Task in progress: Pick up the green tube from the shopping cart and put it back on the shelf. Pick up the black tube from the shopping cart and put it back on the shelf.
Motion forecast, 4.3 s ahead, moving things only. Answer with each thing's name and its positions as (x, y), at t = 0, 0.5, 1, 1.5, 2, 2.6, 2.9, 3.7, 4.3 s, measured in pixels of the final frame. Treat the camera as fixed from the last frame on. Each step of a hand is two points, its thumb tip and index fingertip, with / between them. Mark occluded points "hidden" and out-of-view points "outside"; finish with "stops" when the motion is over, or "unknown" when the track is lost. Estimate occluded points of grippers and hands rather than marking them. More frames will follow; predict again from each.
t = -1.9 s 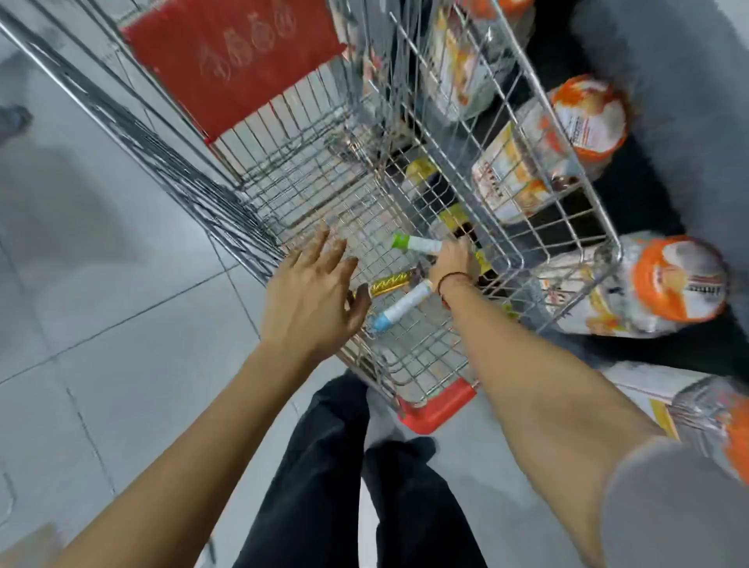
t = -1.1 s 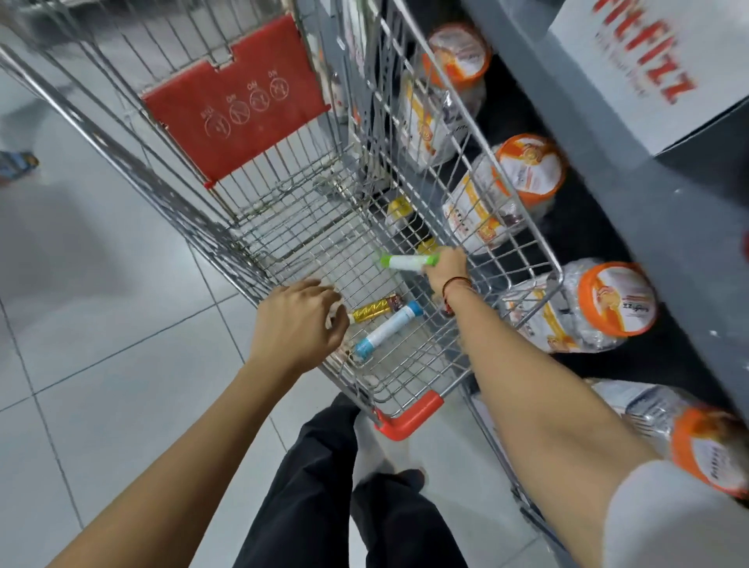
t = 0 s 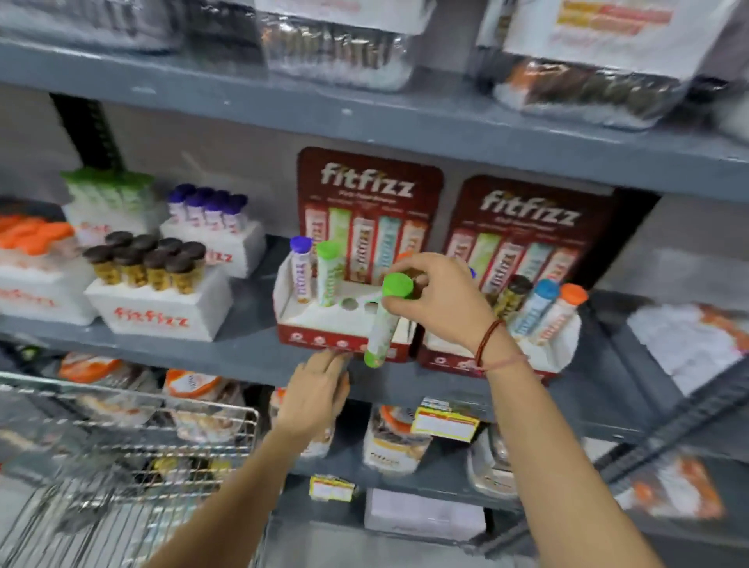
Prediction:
white tube with green cap: (386, 320) (499, 310) (513, 304) (493, 299) (485, 302) (484, 309) stops
left hand: (346, 376)/(347, 361) (393, 401)/(381, 376) (390, 400)/(379, 376) (382, 411)/(380, 374) (386, 407)/(380, 374) (381, 394)/(379, 366) (329, 379)/(327, 371) outside outside
right hand: (381, 300)/(385, 277) (480, 274)/(487, 269) (493, 264)/(502, 249) (494, 270)/(503, 252) (484, 283)/(476, 257) (487, 284)/(486, 260) (390, 284)/(396, 273) (182, 553)/(181, 552) outside

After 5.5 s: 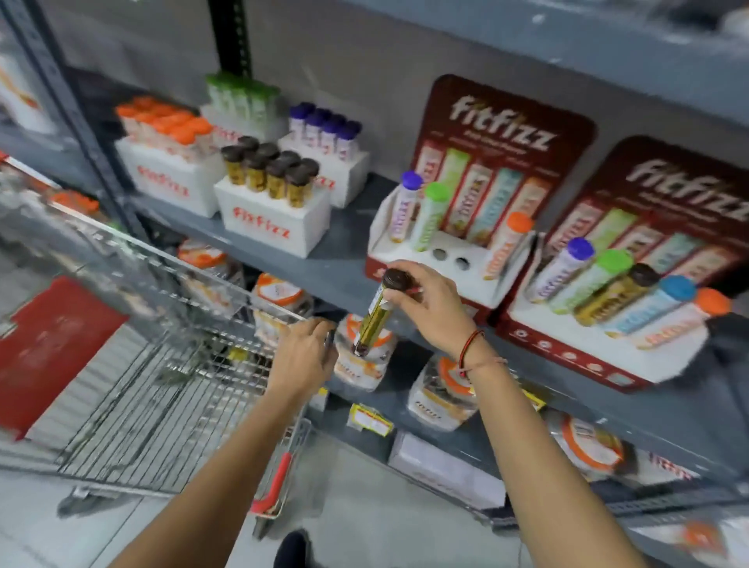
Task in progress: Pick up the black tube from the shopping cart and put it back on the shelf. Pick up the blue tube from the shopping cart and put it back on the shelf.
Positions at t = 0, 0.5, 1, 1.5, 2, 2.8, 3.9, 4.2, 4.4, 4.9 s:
gold tube with black cap: (379, 313) (533, 302) (535, 287) (506, 270) (494, 252) (459, 213) (453, 226) stops
left hand: (329, 348)/(330, 328) (429, 349)/(425, 324) (415, 352)/(428, 319) (418, 347)/(431, 312) (411, 347)/(428, 313) (402, 335)/(415, 302) (402, 336)/(415, 303) (388, 328)/(396, 301) (330, 320)/(336, 297) (179, 432)/(173, 413)
right hand: (386, 294)/(387, 270) (517, 284)/(521, 262) (529, 261)/(527, 254) (526, 258)/(511, 246) (528, 232)/(493, 225) (488, 187)/(455, 187) (465, 217)/(447, 197) (451, 199)/(441, 178) (363, 230)/(356, 216) (242, 408)/(234, 412)

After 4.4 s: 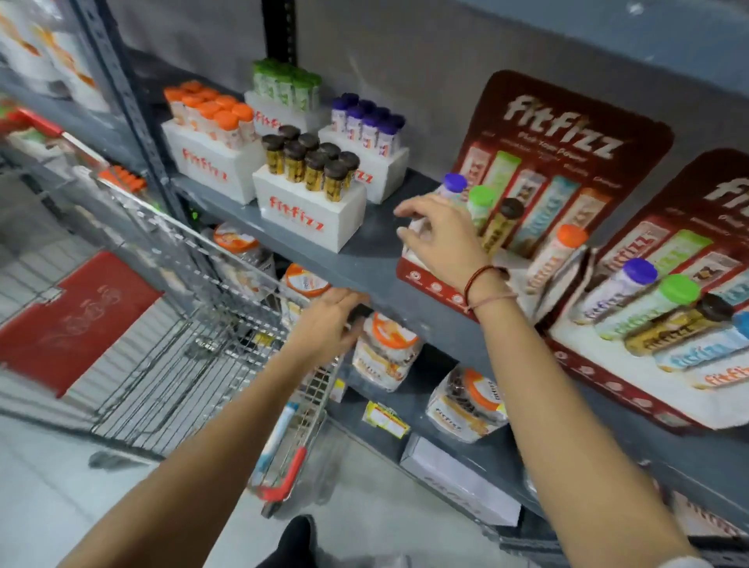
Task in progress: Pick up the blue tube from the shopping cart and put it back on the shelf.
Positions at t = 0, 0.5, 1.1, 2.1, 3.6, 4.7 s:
white tube with blue cap: (276, 436) (276, 436) (277, 438) (287, 344) (533, 276) (522, 248)
left hand: (358, 320)/(367, 297) (202, 413)/(197, 394) (209, 426)/(204, 422) (222, 411)/(216, 391) (435, 345)/(454, 312) (434, 346)/(453, 312)
right hand: (403, 230)/(396, 215) (262, 395)/(254, 398) (283, 410)/(282, 404) (289, 330)/(303, 325) (554, 240)/(563, 236) (528, 229)/(530, 204)

